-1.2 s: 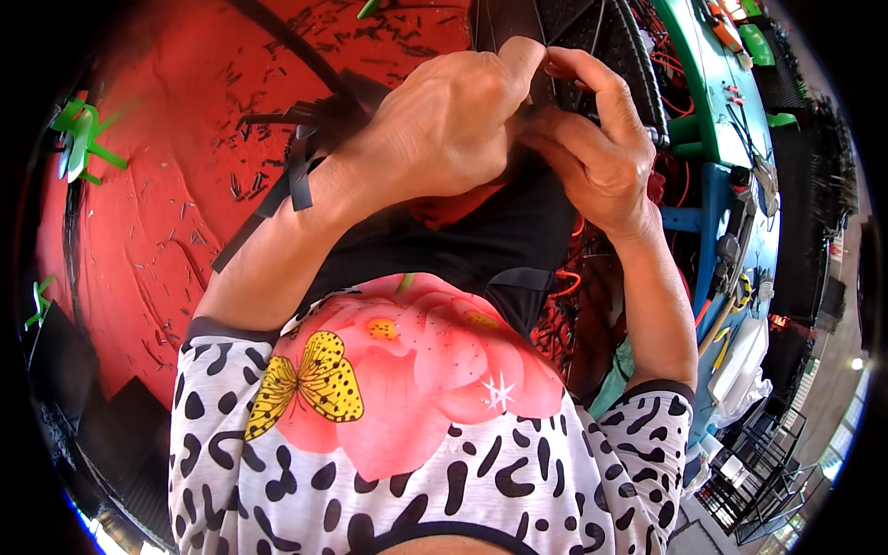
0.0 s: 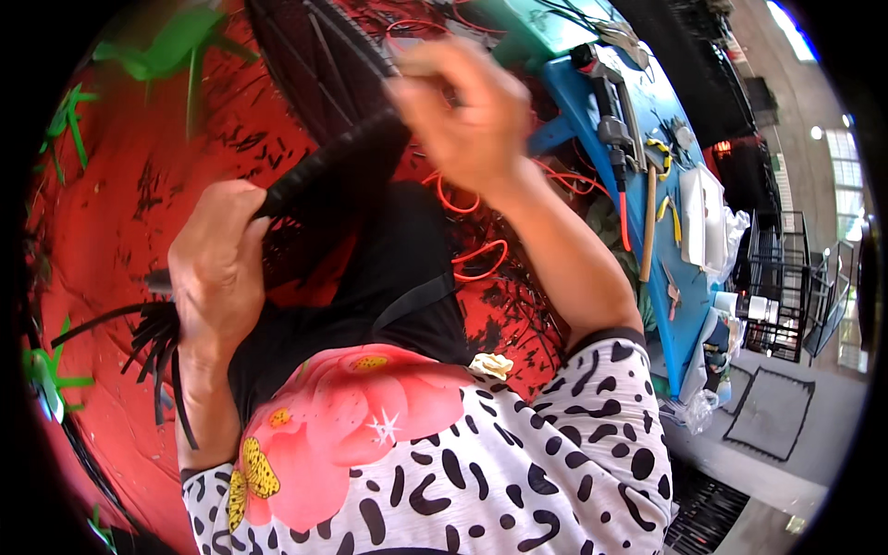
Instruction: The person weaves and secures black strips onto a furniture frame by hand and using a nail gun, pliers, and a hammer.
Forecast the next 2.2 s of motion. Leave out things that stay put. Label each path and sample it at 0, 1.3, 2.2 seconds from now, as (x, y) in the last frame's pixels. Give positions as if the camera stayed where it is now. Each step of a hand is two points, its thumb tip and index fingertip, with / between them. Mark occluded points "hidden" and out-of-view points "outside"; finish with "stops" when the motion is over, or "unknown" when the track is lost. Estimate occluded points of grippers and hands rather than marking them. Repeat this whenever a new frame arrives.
black woven furniture frame: (330, 125) (263, 142) (203, 163)
grey pneumatic nail gun: (608, 108) (619, 94) (305, 246)
left hand: (255, 214)/(255, 190) (257, 203)/(241, 122) (245, 204)/(226, 173)
right hand: (405, 87)/(406, 72) (615, 138)/(619, 124) (428, 354)/(448, 322)

